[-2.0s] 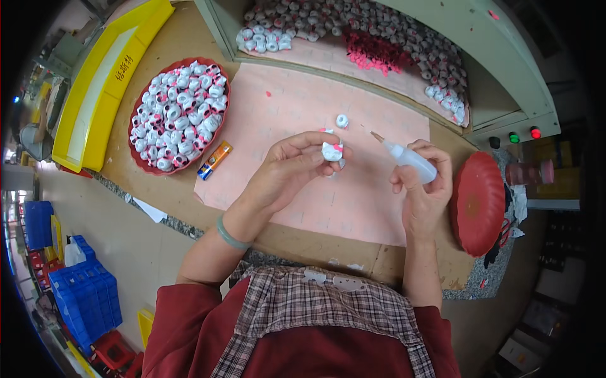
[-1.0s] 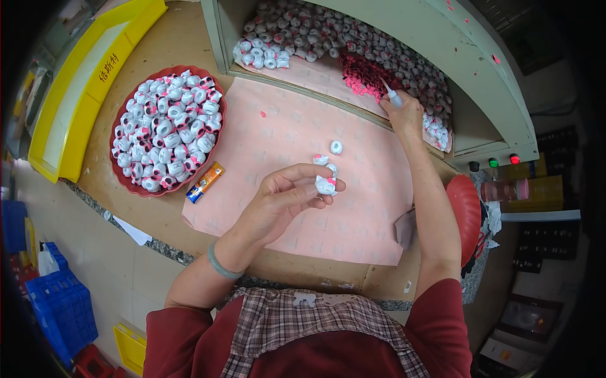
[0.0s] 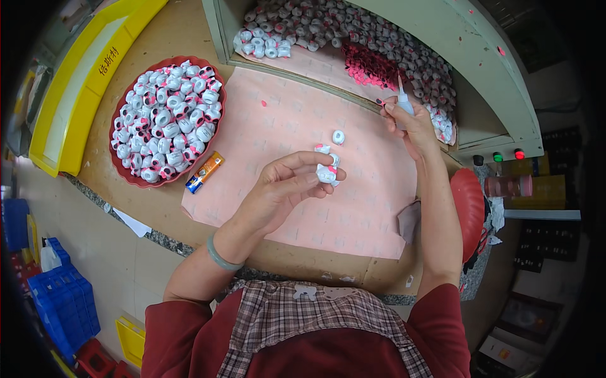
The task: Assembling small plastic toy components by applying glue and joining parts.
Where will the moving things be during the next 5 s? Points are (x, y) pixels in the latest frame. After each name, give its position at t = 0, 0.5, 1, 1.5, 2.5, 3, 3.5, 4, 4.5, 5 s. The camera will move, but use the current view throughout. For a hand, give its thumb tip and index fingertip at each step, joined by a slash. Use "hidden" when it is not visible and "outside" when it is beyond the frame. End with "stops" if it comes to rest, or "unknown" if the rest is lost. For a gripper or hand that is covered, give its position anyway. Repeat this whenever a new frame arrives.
translucent glue bottle with needle tip: (404, 105) (380, 175) (373, 178) (370, 182) (365, 188) (363, 191) (363, 190) (362, 188) (364, 194) (363, 196)
white toy cat head with pink bow: (327, 174) (332, 172) (334, 177) (331, 176) (329, 176) (328, 179) (327, 178) (328, 174) (331, 181) (330, 186)
tiny pink toy sunglasses: (381, 103) (343, 179) (338, 182) (337, 182) (333, 183) (332, 184) (332, 185) (330, 181) (334, 188) (333, 191)
left hand: (316, 174)/(332, 159) (327, 177)/(335, 160) (330, 185)/(336, 164) (331, 188)/(337, 165) (331, 187)/(335, 164) (327, 186)/(334, 169) (330, 186)/(333, 168) (326, 181)/(331, 162) (330, 188)/(335, 171) (331, 192)/(335, 175)
right hand: (387, 106)/(386, 106) (353, 179)/(355, 175) (346, 184)/(351, 180) (346, 181)/(352, 180) (342, 184)/(347, 183) (336, 186)/(349, 178) (335, 185)/(349, 177) (334, 184)/(343, 170) (335, 188)/(343, 176) (335, 191)/(344, 181)

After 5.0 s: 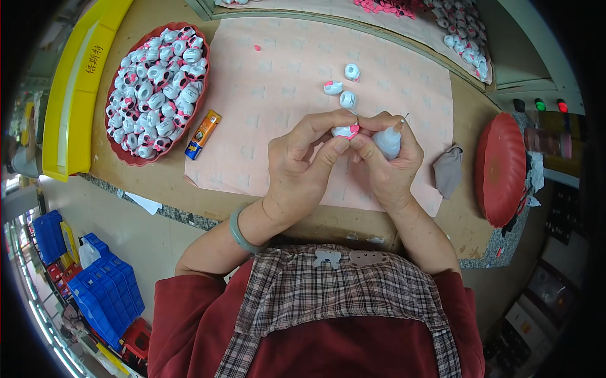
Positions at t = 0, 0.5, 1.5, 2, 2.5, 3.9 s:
white toy cat head with pink bow: (344, 131) (343, 131) (341, 132) (341, 130) (342, 123) (342, 118)
left hand: (345, 139)/(347, 117) (344, 138)/(347, 118) (344, 139)/(347, 119) (344, 138)/(346, 116) (341, 135)/(343, 108) (342, 129)/(346, 101)

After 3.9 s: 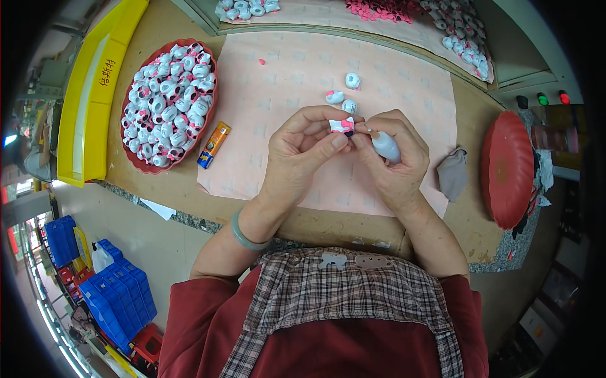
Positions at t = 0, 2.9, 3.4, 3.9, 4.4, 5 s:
translucent glue bottle with needle tip: (385, 146) (379, 149) (379, 149) (379, 149) (394, 142) (394, 137)
tiny pink toy sunglasses: (347, 134) hidden hidden hidden (340, 134) (325, 130)
left hand: (342, 137)/(344, 110) (344, 142)/(349, 124) unknown
right hand: (358, 137)/(364, 125) (354, 141)/(360, 140) (351, 142)/(360, 140) (352, 141)/(360, 139) (365, 133)/(367, 128) (367, 130)/(369, 124)

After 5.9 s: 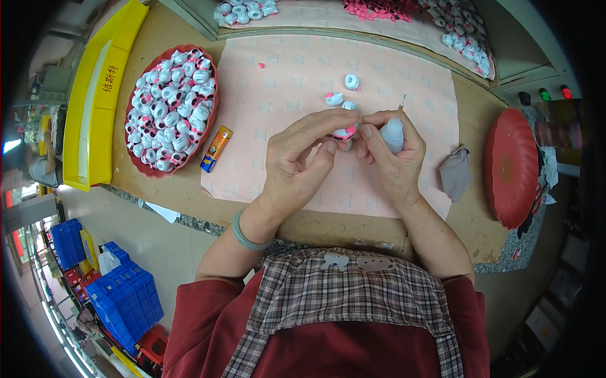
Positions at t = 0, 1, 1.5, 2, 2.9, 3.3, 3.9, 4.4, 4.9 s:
translucent glue bottle with needle tip: (392, 135) (388, 147) (384, 149) (384, 151) (383, 152) (382, 151) (384, 151) (400, 159) (419, 158)
left hand: (332, 141)/(352, 117) (342, 139)/(347, 113) (343, 141)/(349, 117) (342, 143)/(350, 123) (339, 142)/(350, 124) (340, 141)/(348, 124) (342, 143)/(349, 123) (348, 150)/(348, 124) (338, 142)/(340, 126)
right hand: (366, 128)/(367, 125) (361, 134)/(367, 123) (361, 137)/(362, 126) (359, 143)/(362, 130) (356, 144)/(360, 131) (355, 144)/(360, 131) (357, 140)/(362, 130) (366, 142)/(369, 132) (393, 143)/(392, 137)

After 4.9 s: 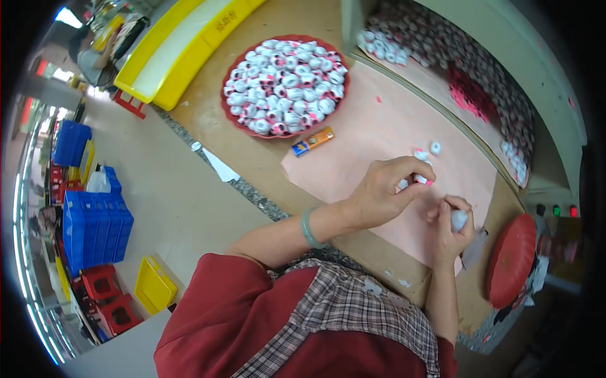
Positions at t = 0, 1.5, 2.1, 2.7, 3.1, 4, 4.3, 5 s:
translucent glue bottle with needle tip: (458, 220) (460, 220) (486, 228) (479, 236) (478, 235) stops
white toy cat head with pink bow: (423, 180) (416, 189) hidden hidden hidden hidden hidden hidden
white toy cat head with pink bow: (401, 184) (414, 173) (430, 191) (432, 199) (431, 198) (427, 193) stops
left hand: (420, 185)/(427, 174) (408, 178)/(418, 165) (418, 185)/(431, 176) (424, 198)/(434, 184) (424, 198)/(434, 184) (419, 193)/(429, 179) stops
right hand: (445, 202)/(447, 198) (453, 213)/(462, 201) (483, 229)/(494, 213) (481, 241)/(497, 217) (481, 241)/(495, 216) (473, 238)/(488, 217) unknown

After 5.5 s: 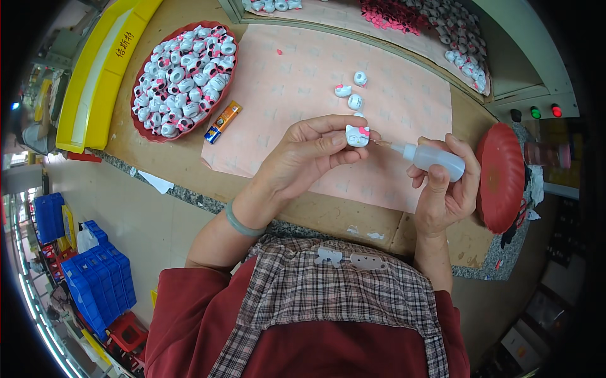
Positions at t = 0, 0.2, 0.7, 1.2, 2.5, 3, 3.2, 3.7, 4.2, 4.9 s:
translucent glue bottle with needle tip: (436, 162) (436, 163) (431, 163) (435, 152) (393, 26) (422, 80) (418, 106) (408, 140) (402, 141) (395, 152)
white toy cat head with pink bow: (355, 134) (355, 134) (352, 131) (355, 129) (350, 128) (345, 120) (347, 121) (351, 126) (355, 133) (356, 138)
tiny pink toy sunglasses: hidden hidden hidden hidden hidden (397, 68) (391, 100) (365, 138) (358, 139) (360, 145)
right hand: (438, 166)/(449, 135) (439, 167)/(451, 136) (432, 165)/(444, 136) (437, 154)/(447, 126) (387, 29)/(395, 25) (407, 64)/(405, 64) (402, 95)/(398, 92) (377, 138)/(377, 133) (370, 140)/(372, 139) (364, 146)/(376, 136)

